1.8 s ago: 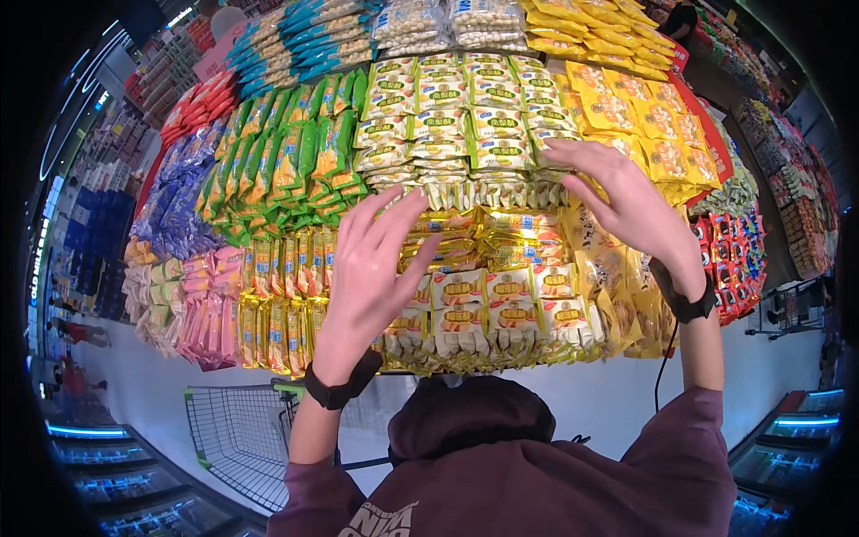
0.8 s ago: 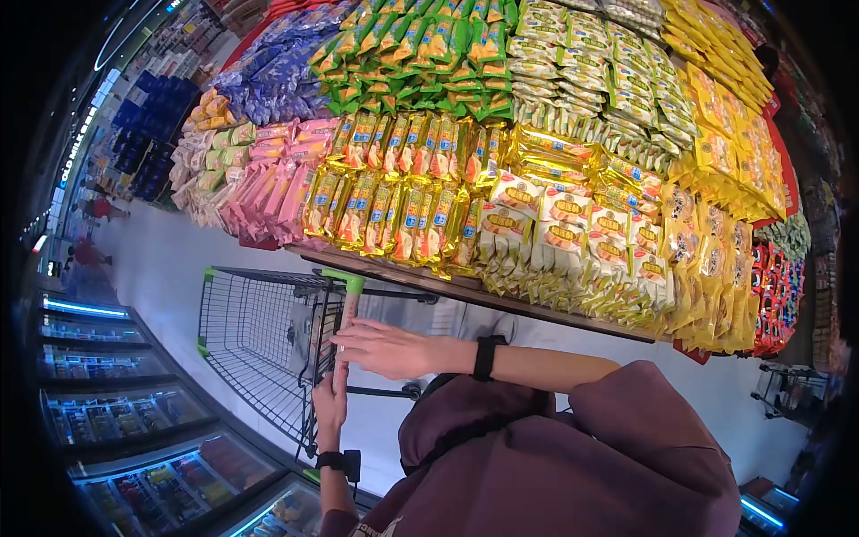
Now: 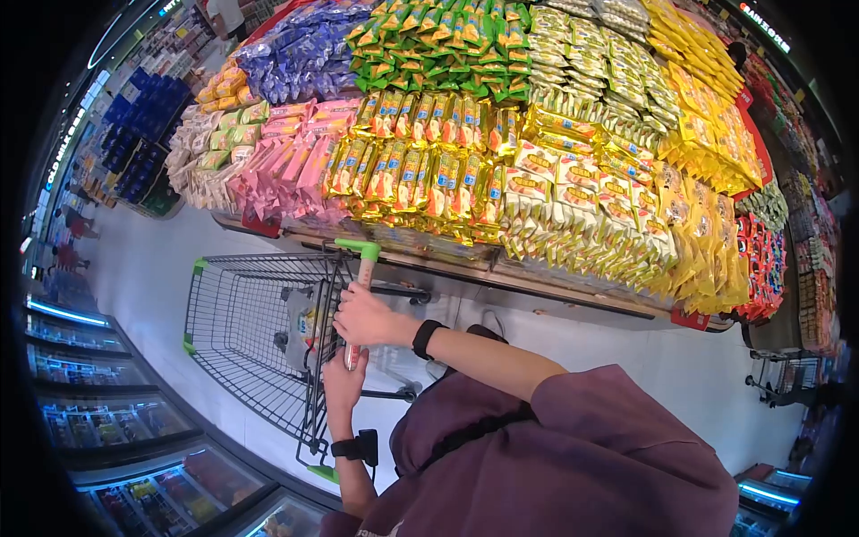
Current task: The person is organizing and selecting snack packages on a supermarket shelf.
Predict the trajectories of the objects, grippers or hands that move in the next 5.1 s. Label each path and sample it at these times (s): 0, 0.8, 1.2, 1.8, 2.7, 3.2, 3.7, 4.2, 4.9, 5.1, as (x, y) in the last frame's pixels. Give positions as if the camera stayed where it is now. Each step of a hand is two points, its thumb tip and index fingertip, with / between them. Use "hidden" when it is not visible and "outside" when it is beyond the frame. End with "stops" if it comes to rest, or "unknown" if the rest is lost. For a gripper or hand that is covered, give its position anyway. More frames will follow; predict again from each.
shopping cart with green corners: (266, 336) (293, 310) (320, 316) (346, 354) (328, 375) stops
gold wrapped snack bar: hidden hidden hidden (371, 330) (372, 343) (383, 343) (376, 342) (364, 354) (380, 359) (387, 355)
left hand: (365, 351)/(353, 359) (378, 360)/(368, 367) (406, 369)/(394, 373) (470, 385)/(459, 387) (384, 351)/(384, 352) (377, 336)/(374, 338) (372, 343)/(372, 346) (355, 369)/(359, 372) (382, 386)/(394, 382) (377, 371)/(396, 378)
right hand: (338, 327)/(353, 326) (365, 347)/(363, 331) (398, 352)/(394, 337) (469, 366)/(460, 353) (431, 338)/(425, 333) (423, 355)/(418, 345) (423, 338)/(420, 334) (419, 345)/(416, 334) (407, 321)/(403, 323) (409, 325)/(405, 321)

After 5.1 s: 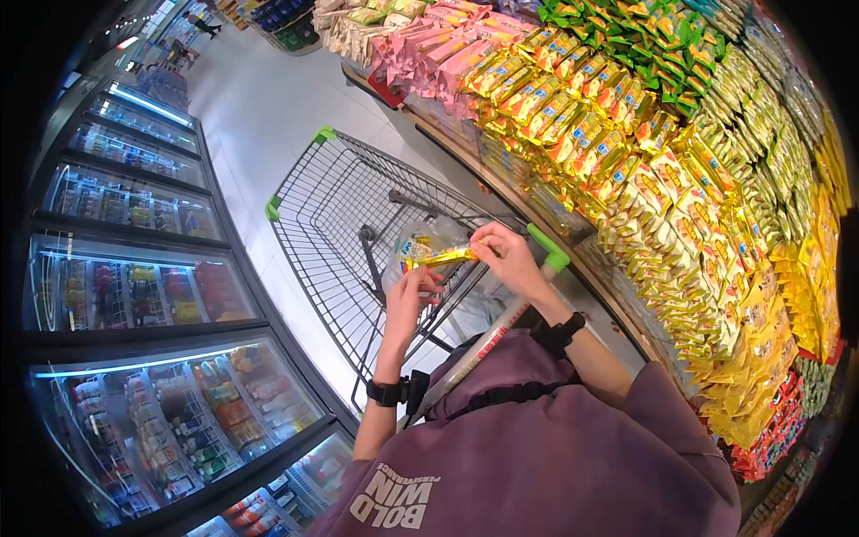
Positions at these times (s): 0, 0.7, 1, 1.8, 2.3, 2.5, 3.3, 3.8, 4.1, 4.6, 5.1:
gold wrapped snack bar: (438, 256) (482, 229) (473, 232) (462, 240) (468, 240) (468, 237) (498, 239) (482, 262) (472, 242) (486, 224) (517, 221)
left hand: (419, 267)/(432, 285) (457, 225)/(458, 222) (428, 230)/(435, 236) (412, 239)/(424, 244) (420, 243)/(424, 254) (417, 234)/(422, 239) (493, 265)/(489, 256) (455, 248)/(449, 237) (438, 227)/(432, 222) (485, 231)/(482, 224) (501, 233)/(489, 231)
right hand: (474, 245)/(472, 240) (498, 223)/(489, 223) (505, 215)/(482, 222) (498, 222)/(493, 230) (507, 218)/(502, 236) (507, 217)/(501, 233) (498, 223)/(484, 222) (474, 253)/(464, 250) (476, 257)/(466, 246) (473, 270)/(475, 260) (483, 267)/(478, 251)

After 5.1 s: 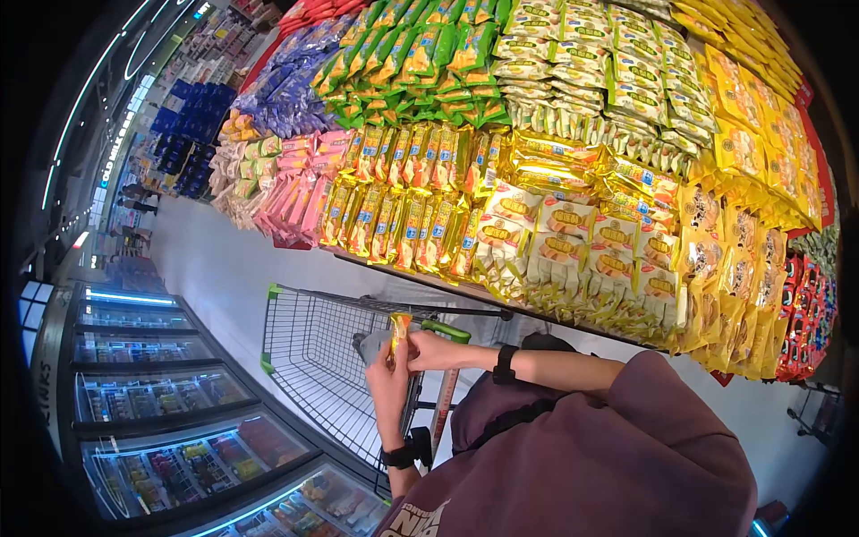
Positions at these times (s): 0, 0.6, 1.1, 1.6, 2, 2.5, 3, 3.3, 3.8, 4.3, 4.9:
gold wrapped snack bar: (399, 336) (462, 304) (483, 273) (453, 261) (445, 243) (416, 235) (417, 243) (424, 239) stops
gold wrapped snack bar: (478, 161) (478, 161) (478, 161) (478, 161) (478, 161) (478, 161) (475, 174) (478, 171) (475, 172) (471, 170) (460, 169)
left hand: (402, 344)/(399, 341) (455, 321)/(448, 299) (467, 285)/(443, 240) (449, 260)/(447, 234) (446, 273)/(443, 243) (416, 263)/(414, 236) (415, 270)/(411, 242) (424, 268)/(418, 240) stops
right hand: (402, 374)/(398, 361) (473, 313)/(477, 291) (518, 275)/(523, 265) (455, 280)/(469, 269) (452, 259)/(459, 254) (480, 179)/(472, 172) (482, 157)/(480, 156) (483, 154)/(484, 153) (482, 193)/(477, 172) (470, 195)/(468, 180) (461, 183)/(453, 166)

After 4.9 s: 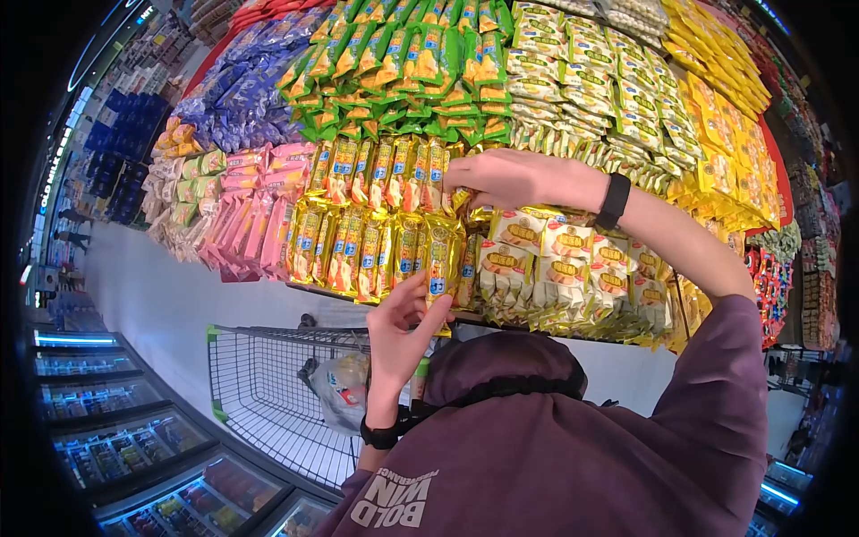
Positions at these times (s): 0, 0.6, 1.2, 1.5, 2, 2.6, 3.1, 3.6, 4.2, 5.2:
gold wrapped snack bar: (438, 271) (384, 256) (423, 272) (440, 273) (389, 259) (391, 259) (396, 261) (397, 262) (402, 261) (409, 264)
gold wrapped snack bar: (460, 192) (452, 212) (473, 251) (482, 276) (472, 180) (468, 190) (466, 186) (466, 188) (469, 170) (472, 176)
left hand: (442, 302)/(428, 274) (421, 274)/(410, 253) (458, 292)/(438, 281) (463, 292)/(452, 272) (388, 271)/(419, 269) (394, 271)/(415, 269) (395, 272)/(418, 271) (395, 270)/(420, 275) (402, 269)/(423, 272) (408, 271)/(428, 277)
right hand: (465, 209)/(457, 190) (442, 185)/(448, 158) (490, 252)/(473, 221) (503, 285)/(498, 259) (468, 190)/(482, 159) (453, 179)/(472, 152) (469, 239)/(459, 199) (475, 209)/(462, 193) (471, 207)/(456, 202) (490, 221)/(478, 215)

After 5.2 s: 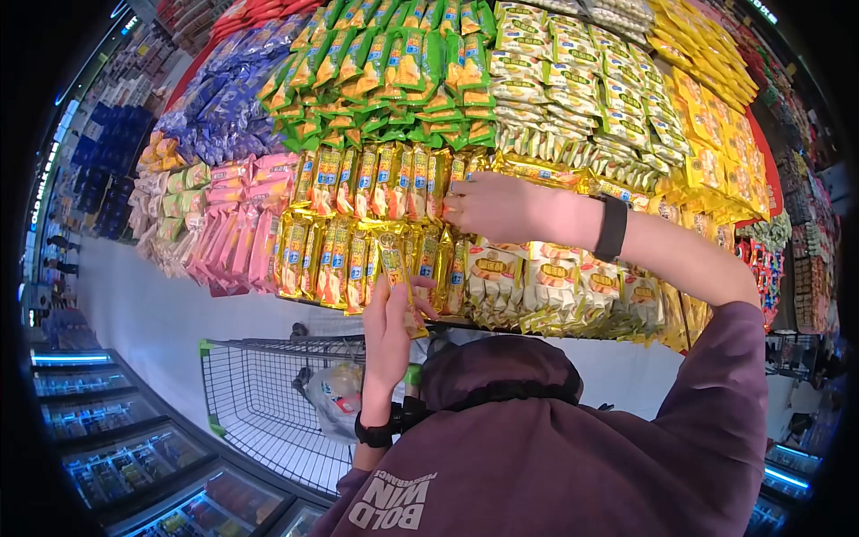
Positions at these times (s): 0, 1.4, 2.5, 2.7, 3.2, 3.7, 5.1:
gold wrapped snack bar: (397, 274) (452, 203) (451, 188) stops
gold wrapped snack bar: (458, 181) hidden (473, 188) stops
left hand: (397, 282)/(418, 287) (463, 206)/(445, 195) (446, 218)/(448, 196) (457, 217)/(451, 198) (398, 288)/(397, 270) (519, 272)/(517, 232) (600, 311)/(613, 269)
right hand: (478, 227)/(465, 221) (478, 189)/(454, 181) (472, 168)/(471, 162) (473, 159)/(468, 156) (566, 172)/(562, 169) (571, 210)/(574, 197) (756, 149)/(746, 165)

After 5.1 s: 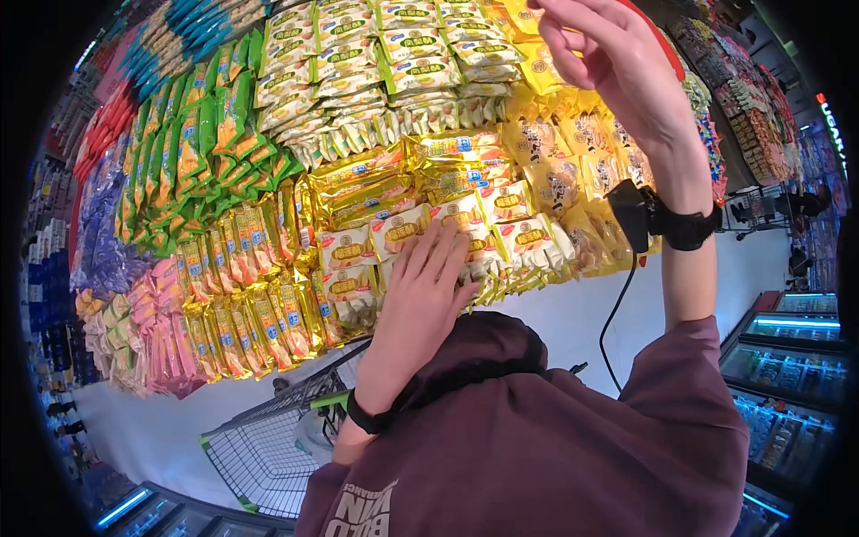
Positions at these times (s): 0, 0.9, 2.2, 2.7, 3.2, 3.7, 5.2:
left hand: (470, 286)/(463, 237) (492, 298)/(480, 259) (404, 444)/(390, 430) (459, 316)/(457, 282) (453, 197)/(442, 166) (451, 193)/(446, 153) (441, 162)/(445, 140)
right hand: (553, 1)/(555, 31) (562, 218)/(570, 210) (480, 157)/(478, 142) (476, 161)/(474, 144) (484, 152)/(477, 147) (489, 154)/(482, 145) (496, 154)/(498, 136)

